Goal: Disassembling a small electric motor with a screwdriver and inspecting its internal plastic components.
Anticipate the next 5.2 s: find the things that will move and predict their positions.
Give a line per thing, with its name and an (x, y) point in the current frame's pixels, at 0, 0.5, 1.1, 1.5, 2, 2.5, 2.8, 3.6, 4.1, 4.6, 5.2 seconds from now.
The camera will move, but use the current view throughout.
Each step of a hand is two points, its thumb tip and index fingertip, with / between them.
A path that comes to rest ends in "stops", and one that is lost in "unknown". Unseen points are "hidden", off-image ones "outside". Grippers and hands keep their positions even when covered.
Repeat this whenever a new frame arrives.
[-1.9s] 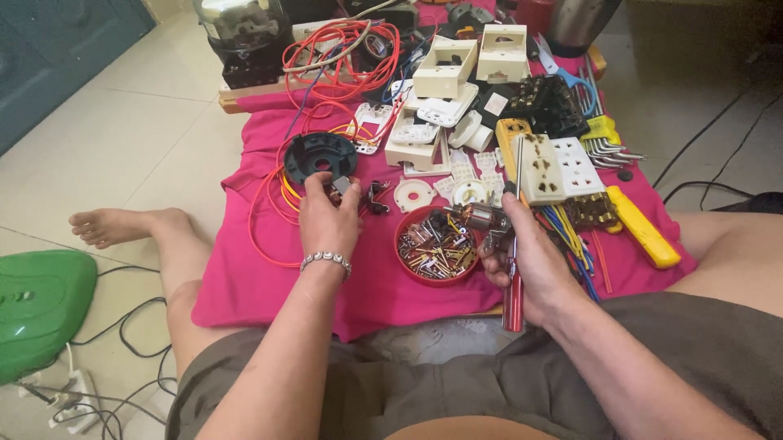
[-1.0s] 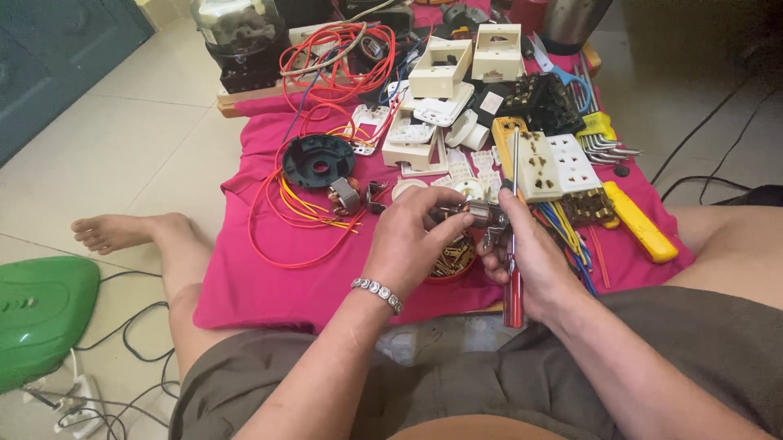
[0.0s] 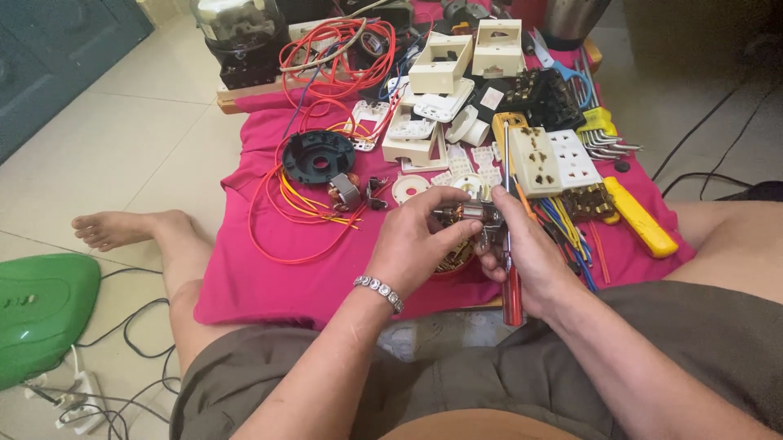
metal motor rotor with bracket: (472, 211) (471, 211) (471, 213) (469, 212) (470, 215) (470, 216) (470, 217) (469, 215) (469, 215) (470, 215) (454, 202)

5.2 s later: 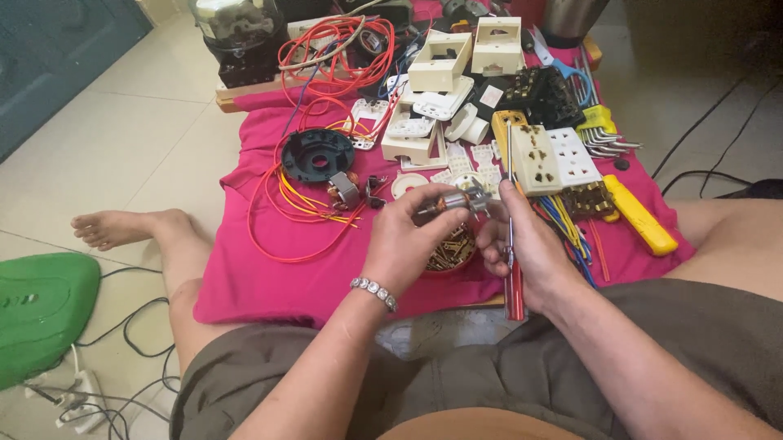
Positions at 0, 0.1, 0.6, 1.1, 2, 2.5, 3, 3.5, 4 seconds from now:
metal motor rotor with bracket: (454, 200) (444, 195) (366, 193) (298, 200) (332, 193) (329, 193) (312, 204) (339, 164) (360, 154)
left hand: (467, 219)/(455, 191) (458, 213)/(444, 186) (381, 203)/(360, 187) (316, 203)/(292, 201) (343, 203)/(325, 192) (338, 201)/(324, 188) (323, 215)/(306, 196) (351, 181)/(330, 157) (372, 165)/(354, 153)

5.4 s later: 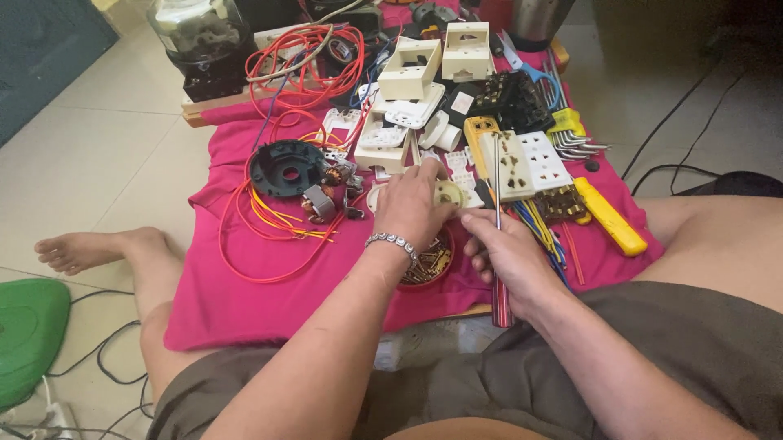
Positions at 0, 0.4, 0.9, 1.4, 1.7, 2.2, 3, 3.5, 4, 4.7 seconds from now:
red-handled screwdriver: (498, 238) (496, 240) (487, 237) (472, 241) (473, 244) (479, 241) (474, 249) (473, 244) (479, 249) (487, 289)
round cream plastic part: (448, 196) (425, 177) (350, 207) (340, 220) (345, 223) (352, 221) (351, 221) (352, 221) (351, 222) (360, 214)
red bowl of screws: (428, 259) (428, 259) (428, 259) (406, 253) (407, 253) (406, 264) (417, 255) (411, 259) stops
left hand: (452, 210)/(442, 180) (427, 175)/(414, 156) (351, 201)/(340, 192) (341, 213)/(329, 202) (347, 218)/(337, 205) (357, 219)/(348, 202) (356, 215)/(345, 200) (360, 220)/(348, 202) (360, 222)/(348, 203) (369, 223)/(356, 194)
right hand: (467, 218)/(462, 216) (464, 222)/(460, 216) (453, 236)/(453, 224) (449, 256)/(455, 231) (452, 260)/(455, 232) (456, 251)/(457, 248) (460, 260)/(463, 236) (456, 257)/(453, 245) (466, 264)/(461, 238) (481, 312)/(471, 268)

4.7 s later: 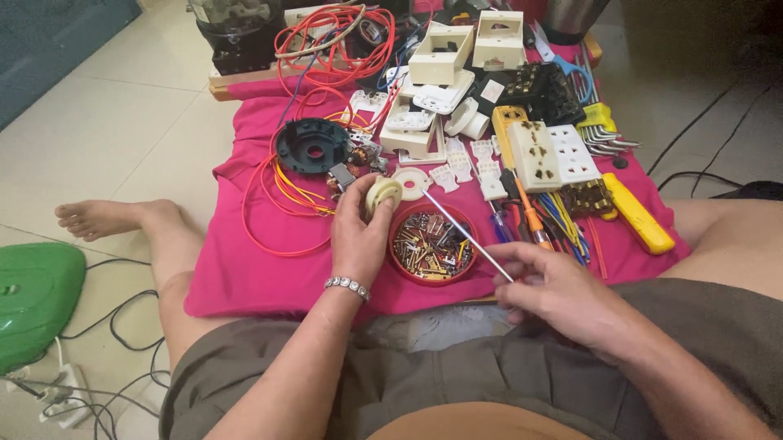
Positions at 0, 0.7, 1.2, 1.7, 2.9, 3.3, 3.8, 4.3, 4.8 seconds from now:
red-handled screwdriver: (505, 276) (495, 277) (489, 276) (485, 271) (489, 270) (497, 273) (487, 282) stops
round cream plastic part: (383, 196) (385, 197) (390, 193) (388, 192) (392, 192) (395, 194) (398, 194) (401, 199) (393, 200)
left hand: (390, 206)/(378, 176) (391, 205)/(379, 178) (397, 201)/(391, 181) (394, 200)/(390, 180) (402, 202)/(393, 184) (405, 202)/(396, 182) (406, 201)/(397, 183) (406, 208)/(400, 189) (403, 208)/(399, 190)
right hand: (499, 298)/(490, 255) (498, 297)/(475, 257) (492, 291)/(474, 259) (501, 273)/(470, 258) (498, 276)/(474, 253) (505, 265)/(478, 284) (482, 289)/(484, 291) (476, 276)/(477, 284) (463, 268)/(465, 267)

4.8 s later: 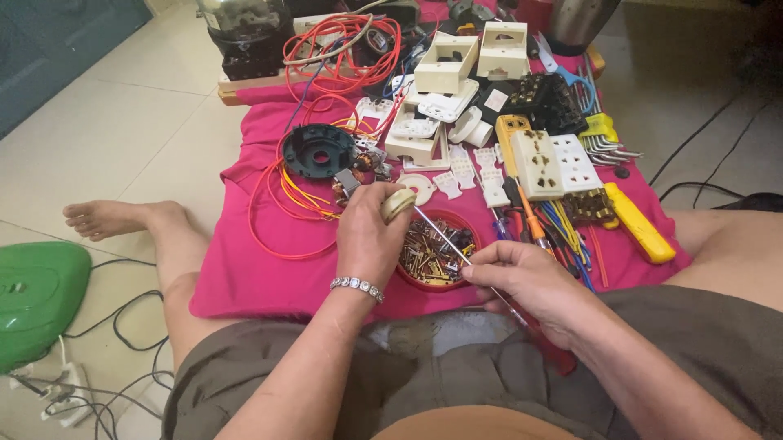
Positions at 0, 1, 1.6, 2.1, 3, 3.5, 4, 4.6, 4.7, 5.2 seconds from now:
red-handled screwdriver: (492, 287) (498, 295) (501, 299) (504, 297) (494, 283) (488, 288) (488, 291) (495, 290) (495, 291) (488, 273)
round cream plastic part: (398, 204) (371, 193) (399, 210) (393, 201) (390, 198) (401, 200) stops
left hand: (407, 212)/(404, 195) (382, 189)/(373, 183) (412, 203)/(405, 202) (408, 192)/(399, 193) (403, 198)/(384, 178) (412, 206)/(392, 184) (411, 211)/(399, 186) (417, 208)/(410, 182) stops
right hand: (467, 273)/(468, 272) (474, 270)/(468, 276) (476, 276)/(469, 277) (482, 275)/(476, 275) (475, 277)/(466, 264) (471, 273)/(456, 269) (474, 268)/(447, 270) (481, 260)/(446, 259) (480, 259)/(447, 260) (473, 268)/(463, 265)

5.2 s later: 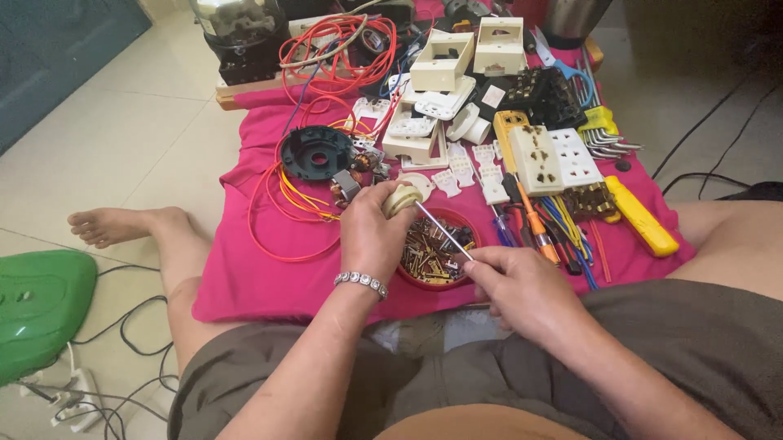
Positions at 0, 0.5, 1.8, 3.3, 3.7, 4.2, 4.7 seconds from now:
red-handled screwdriver: (486, 274) (494, 295) (484, 295) (509, 299) (508, 300) (496, 292) (493, 284)
round cream plastic part: (401, 199) (404, 203) (394, 206) (388, 207) (382, 203) stops
left hand: (413, 214)/(407, 186) (414, 215)/(407, 191) (398, 215)/(397, 195) (401, 194)/(395, 194) (391, 187)/(388, 191) (384, 184)/(375, 185) (387, 190)/(373, 187)
right hand: (471, 269)/(461, 266) (465, 276)/(466, 275) (443, 263)/(449, 258) (467, 265)/(470, 263) (467, 266)/(469, 264) (465, 259)/(460, 254) (468, 259)/(454, 259)

